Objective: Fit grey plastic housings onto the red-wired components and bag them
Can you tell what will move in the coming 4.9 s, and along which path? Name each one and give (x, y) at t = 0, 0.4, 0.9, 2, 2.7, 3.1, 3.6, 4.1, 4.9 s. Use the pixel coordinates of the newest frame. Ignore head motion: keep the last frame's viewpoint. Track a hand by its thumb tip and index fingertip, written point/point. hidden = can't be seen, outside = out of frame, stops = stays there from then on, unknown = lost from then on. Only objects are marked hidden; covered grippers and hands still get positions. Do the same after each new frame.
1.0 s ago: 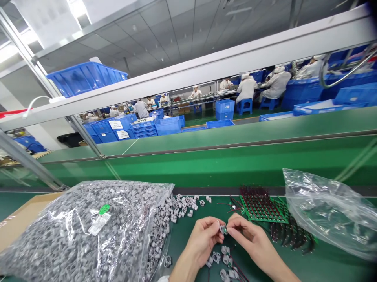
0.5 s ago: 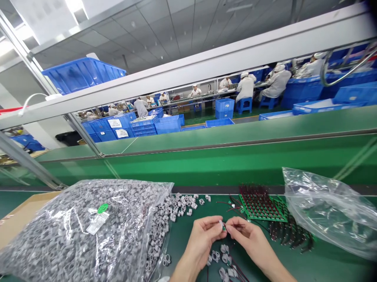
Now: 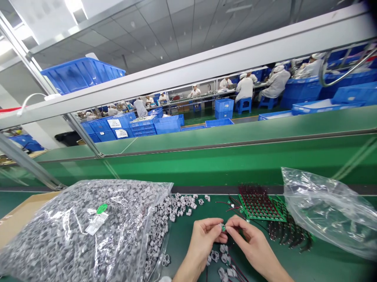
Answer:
grey plastic housing: (223, 228) (222, 230) (222, 231) (214, 234) (214, 234) hidden hidden hidden hidden
grey plastic housing: hidden hidden hidden hidden (212, 215) (219, 222) (221, 224) (222, 226) (222, 230)
small red-wired circuit board: hidden hidden hidden (233, 205) (227, 219) (223, 223) (225, 225) (224, 226) (223, 231)
left hand: (225, 224)/(224, 222) (229, 228)/(226, 226) (221, 234)/(228, 229) (207, 201)/(214, 199) (214, 212)/(211, 209) (226, 222)/(218, 220) (222, 227)/(223, 221) (220, 226)/(227, 224) (220, 232)/(229, 227)
right hand: (227, 226)/(227, 235) (228, 229)/(229, 235) (227, 231)/(230, 239) (245, 206)/(235, 207) (226, 213)/(229, 220) (221, 218)/(225, 225) (226, 222)/(229, 228) (225, 222)/(228, 231) (223, 232)/(231, 240)

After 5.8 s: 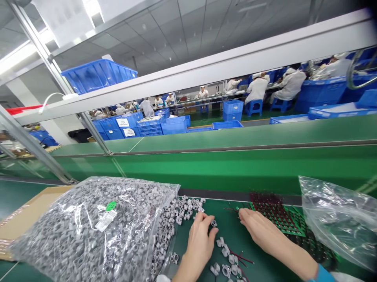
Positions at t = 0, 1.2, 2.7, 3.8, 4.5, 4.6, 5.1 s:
grey plastic housing: (213, 223) (219, 230) (218, 245) hidden hidden hidden hidden
small red-wired circuit board: (239, 213) (223, 230) hidden hidden hidden hidden hidden
grey plastic housing: hidden hidden (201, 218) (218, 229) (219, 235) stops
left hand: (211, 229)/(216, 221) (226, 237)/(224, 227) (202, 220)/(206, 216) (222, 229)/(220, 226) (223, 236)/(223, 232) (223, 238)/(225, 234) (220, 239)/(223, 231)
right hand: (243, 219)/(243, 224) (223, 229)/(227, 235) (233, 215)/(234, 224) (223, 226)/(224, 234) (223, 233)/(228, 241) stops

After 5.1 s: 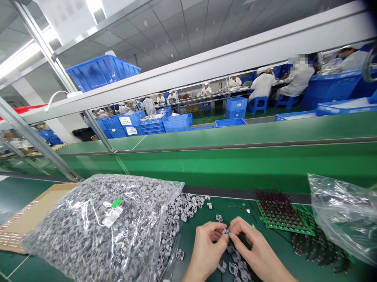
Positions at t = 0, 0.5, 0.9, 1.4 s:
grey plastic housing: (225, 232) (227, 231) (226, 233) (226, 242)
left hand: (227, 237)/(229, 229) (226, 234)/(230, 228) (225, 237)/(230, 230) (219, 237)/(224, 237)
right hand: (231, 231)/(236, 241) (230, 229)/(236, 240) (229, 234)/(236, 244) outside/(222, 243)

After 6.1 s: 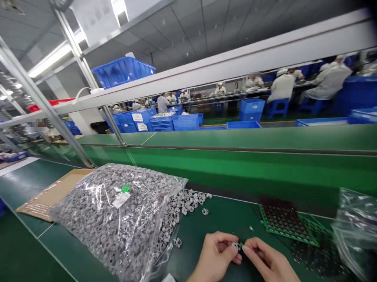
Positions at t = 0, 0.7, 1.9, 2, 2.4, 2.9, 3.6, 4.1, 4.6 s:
grey plastic housing: (235, 247) (243, 251) (228, 262) stops
small red-wired circuit board: hidden (245, 255) (229, 264) (229, 264) (229, 264) (229, 264) hidden hidden hidden
grey plastic housing: hidden hidden hidden hidden (233, 235) (236, 234) (237, 243) (239, 245) (239, 254)
small red-wired circuit board: hidden hidden (237, 239) (238, 238) (239, 241) (240, 242) (238, 246) (240, 248) (239, 258)
left hand: (241, 247)/(240, 242) (249, 253)/(245, 249) (213, 221)/(217, 216) (210, 215)/(214, 209) (232, 228)/(232, 230) (242, 242)/(234, 230) (238, 242)/(242, 241) (236, 250)/(246, 248) (235, 257)/(243, 255)

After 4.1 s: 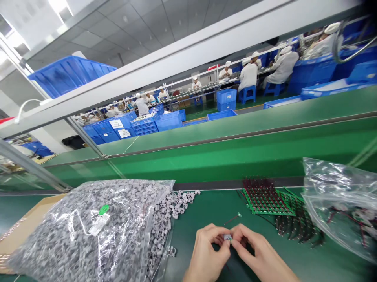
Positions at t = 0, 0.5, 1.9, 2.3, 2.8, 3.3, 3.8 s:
grey plastic housing: (227, 238) (229, 247) (230, 259) (230, 259) (230, 259) hidden hidden
small red-wired circuit board: (230, 239) (231, 249) hidden hidden hidden hidden hidden
grey plastic housing: hidden hidden (226, 232) (224, 231) (227, 239) stops
small red-wired circuit board: (239, 215) hidden (232, 233) (232, 234) (230, 240) stops
left hand: (226, 242)/(235, 237) (227, 249)/(234, 245) (234, 234)/(228, 228) (233, 236)/(226, 226) (232, 243)/(230, 236) (234, 244)/(234, 237) (232, 243)/(231, 236)
right hand: (231, 238)/(239, 250) (236, 225)/(234, 230) (233, 231)/(238, 239) (235, 232)/(244, 242) (242, 247)/(245, 261) (233, 238)/(240, 247) (236, 240)/(237, 251)

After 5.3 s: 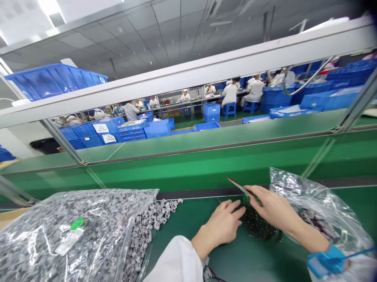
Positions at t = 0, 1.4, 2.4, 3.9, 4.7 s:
grey plastic housing: hidden (188, 227) (195, 231) (197, 237) (197, 237)
green circuit panel with red wires: (246, 192) (230, 207) stops
left hand: (237, 223)/(243, 210) (192, 227)/(192, 222) (200, 240)/(200, 228) (197, 240)/(202, 234) (198, 242)/(200, 235)
right hand: (252, 194)/(244, 187) (199, 226)/(204, 233) (194, 231)/(203, 240) (198, 235)/(207, 246) (200, 237)/(207, 245)

